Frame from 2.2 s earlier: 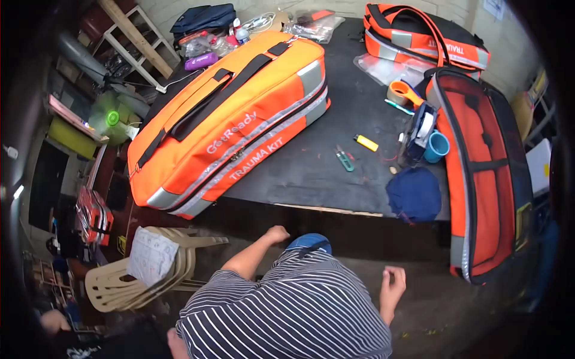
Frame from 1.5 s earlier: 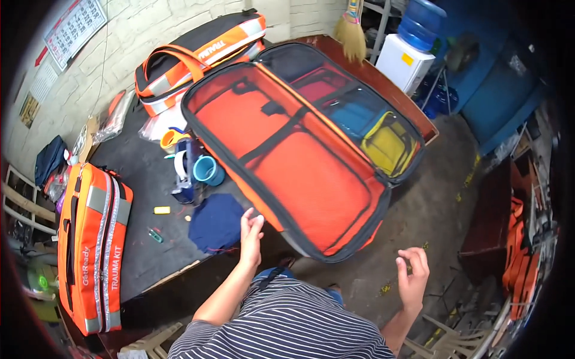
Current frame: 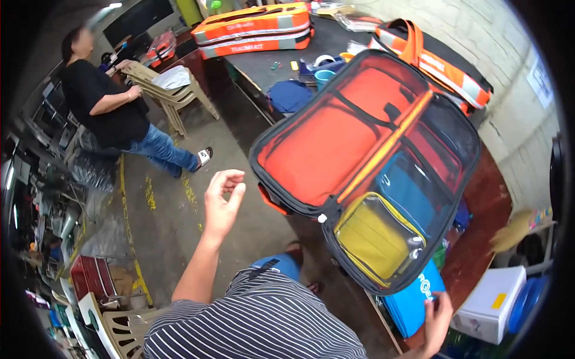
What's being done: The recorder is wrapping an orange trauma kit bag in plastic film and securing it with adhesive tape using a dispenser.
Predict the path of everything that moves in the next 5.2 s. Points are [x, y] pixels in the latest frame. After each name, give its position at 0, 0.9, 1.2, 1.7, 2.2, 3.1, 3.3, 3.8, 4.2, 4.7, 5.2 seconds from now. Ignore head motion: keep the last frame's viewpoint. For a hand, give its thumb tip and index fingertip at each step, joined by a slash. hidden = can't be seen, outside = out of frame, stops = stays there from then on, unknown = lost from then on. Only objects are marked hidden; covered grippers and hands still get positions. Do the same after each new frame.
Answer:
large clear plastic bag: [358, 52] [358, 52] [358, 52] [370, 64] [360, 51] [361, 56] [363, 56] [321, 4] [300, 14] [274, 19] [300, 34]
bunch of clear plastic bags: [358, 51] [358, 51] [358, 51] [358, 51] [358, 51] [361, 51] [373, 65] [367, 62] [358, 62] [337, 43] [329, 30]
left hand: [242, 186]/[241, 176] [200, 87]/[202, 84] [220, 59]/[222, 57] [284, 38]/[286, 38] [354, 51]/[358, 49] [365, 51]/[365, 54] [360, 42]/[360, 45] outside/[315, 1] outside outside/[238, 7] [292, 13]/[304, 24]
right hand: [429, 304]/[434, 296] [290, 63]/[295, 58] [338, 32]/[342, 34] [365, 66]/[369, 65] [375, 56]/[379, 57] [357, 57]/[368, 55] [353, 69]/[369, 74] [354, 61]/[373, 76] [357, 68]/[375, 77] [355, 49]/[362, 54] [336, 34]/[333, 22]

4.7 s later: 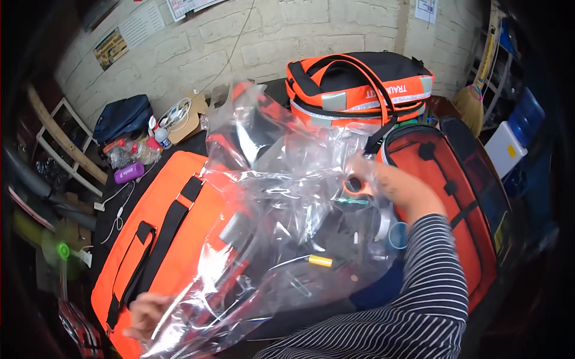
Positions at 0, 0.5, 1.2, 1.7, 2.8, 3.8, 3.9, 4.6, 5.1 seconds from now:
large clear plastic bag: [256, 260] [298, 225] [290, 229] [264, 257] [158, 214] [174, 212] [176, 217] [214, 212] [218, 198]
bunch of clear plastic bags: [310, 171] [329, 173] [323, 167] [323, 165] [332, 141] [337, 156] [335, 153] [355, 117] [348, 129]
left hand: [124, 329]/[163, 320] [266, 213]/[259, 196] [244, 266]/[265, 253] [140, 317]/[146, 309] [59, 210]/[64, 205] [103, 281]/[97, 258] [106, 278]/[108, 260] [144, 252]/[143, 245] [164, 277]/[163, 269]
right hand: [341, 157]/[347, 153] [326, 166]/[288, 146] [339, 133]/[337, 132] [366, 138]/[367, 136] [288, 261]/[287, 257] [348, 119]/[348, 111] [343, 109]/[346, 109] [407, 90]/[405, 87] [380, 133]/[375, 130]

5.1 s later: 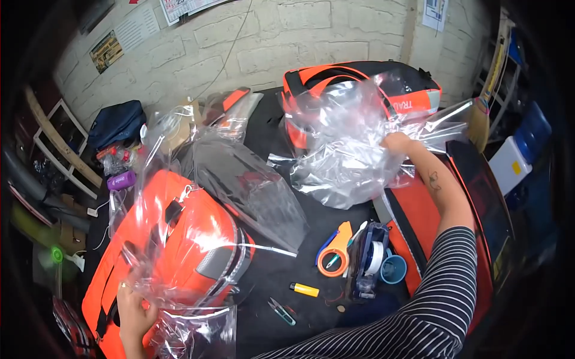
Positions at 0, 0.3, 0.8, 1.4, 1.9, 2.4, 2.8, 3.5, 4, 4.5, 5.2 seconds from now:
large orange trauma kit bag with black strap: [171, 256] [171, 256] [171, 256] [171, 256] [180, 261] [186, 255] [192, 273] [161, 326] stops
large clear plastic bag: [207, 220] [204, 219] [196, 249] [196, 339] [241, 342] [238, 347] [268, 296] [194, 334] [124, 294] [138, 272] [152, 331]
bunch of clear plastic bags: [355, 144] [368, 146] [368, 141] [320, 199] stops
left hand: [149, 297]/[148, 289] [158, 309]/[147, 300] [180, 286]/[171, 271] [137, 299]/[105, 265] [116, 332]/[122, 323] [142, 336]/[144, 326] outside/[205, 350] outside/[115, 319] [98, 251]/[100, 247] [93, 242]/[100, 238] [133, 352]/[102, 317]
right hand: [389, 151]/[384, 147] [384, 138]/[385, 136] [411, 130]/[413, 127] [188, 314]/[161, 274] [212, 321]/[214, 305] [209, 339]/[205, 319] [207, 277]/[205, 256] [90, 291]/[119, 270] [128, 342]/[120, 311] [190, 328]/[178, 305] [106, 299]/[119, 290]

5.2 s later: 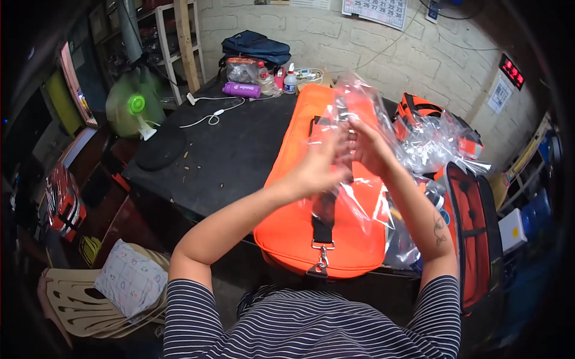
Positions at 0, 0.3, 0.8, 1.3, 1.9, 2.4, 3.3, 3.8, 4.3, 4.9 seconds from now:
large clear plastic bag: [368, 162] [366, 193] [434, 251] [439, 236] [437, 219] [430, 224] [445, 212] [444, 211] [453, 147] [451, 167]
left hand: [351, 170]/[347, 126] [361, 150]/[369, 131] [408, 219]/[396, 212] [464, 245]/[472, 185] [450, 161]/[435, 151] [473, 198]/[462, 196] [440, 123]/[437, 116] [455, 141]/[454, 111] [409, 93]/[393, 71] [401, 130]/[403, 110]
right hand: [351, 120]/[335, 129] [359, 173]/[350, 169] [480, 222]/[458, 210] [484, 198]/[493, 209] [464, 144]/[463, 169] [436, 168]/[435, 159] [466, 123]/[467, 115] [480, 119]/[488, 124] [488, 93]/[503, 81] [510, 140]/[515, 134]

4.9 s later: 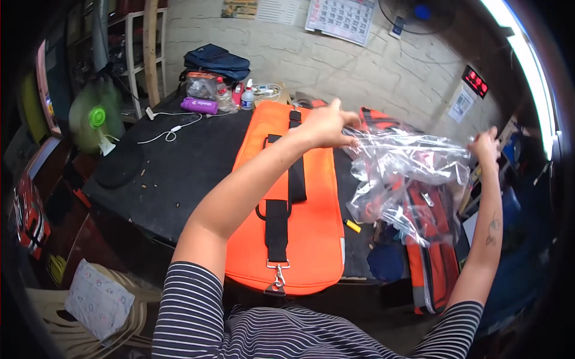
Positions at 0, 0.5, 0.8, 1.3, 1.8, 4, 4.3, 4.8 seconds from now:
large orange trauma kit bag with black strap: [286, 199] [286, 199] [286, 199] [286, 199] [286, 199] [314, 211] [317, 209] [288, 187]
large clear plastic bag: [409, 180] [381, 187] [327, 140] [309, 124] [325, 85] [302, 121] [300, 118] [292, 107]
left hand: [354, 146]/[357, 127] [293, 166]/[300, 158] [255, 112]/[251, 116] [240, 106]/[247, 107] [260, 99]/[262, 91] [258, 157]/[257, 158] [265, 151]/[263, 149] [241, 151]/[239, 140]
right hand: [472, 149]/[477, 142] [444, 165]/[453, 157] [413, 137]/[412, 103] [399, 163]/[400, 169] [381, 137]/[384, 140] [384, 232]/[385, 226] [385, 184]/[388, 179] [360, 154]/[359, 126]

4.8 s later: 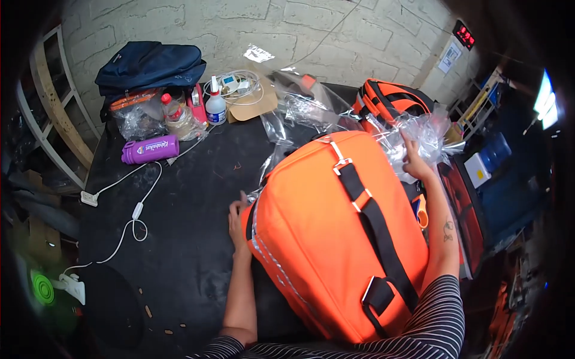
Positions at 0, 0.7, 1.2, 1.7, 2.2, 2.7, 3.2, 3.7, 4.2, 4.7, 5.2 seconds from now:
large orange trauma kit bag with black strap: [337, 235] [324, 248] stops
large clear plastic bag: [305, 117] [274, 136] [256, 138] [267, 138] [242, 137] [256, 129] [320, 133] [330, 132] [322, 137] [250, 150] [234, 148]
teal thread snips: hidden hidden hidden hidden hidden hidden hidden [399, 263] [405, 238] [412, 180] [244, 211]
left hand: [252, 211]/[240, 193] [211, 251]/[214, 257] [202, 241]/[204, 215] [229, 209]/[214, 177] [207, 208]/[203, 175] [240, 197]/[223, 174] [251, 238]/[244, 208] [240, 231]/[228, 202] [248, 217]/[244, 191] [253, 201]/[260, 179] [261, 203]/[264, 181]
right hand: [406, 167]/[401, 130] [371, 161]/[366, 137] [342, 139]/[344, 138] [329, 138]/[332, 140] [306, 115]/[307, 125] [361, 111]/[359, 122] [416, 239]/[418, 241] [387, 255]/[400, 244] [393, 250]/[396, 246] [421, 178]/[417, 172] [268, 240]/[253, 226]

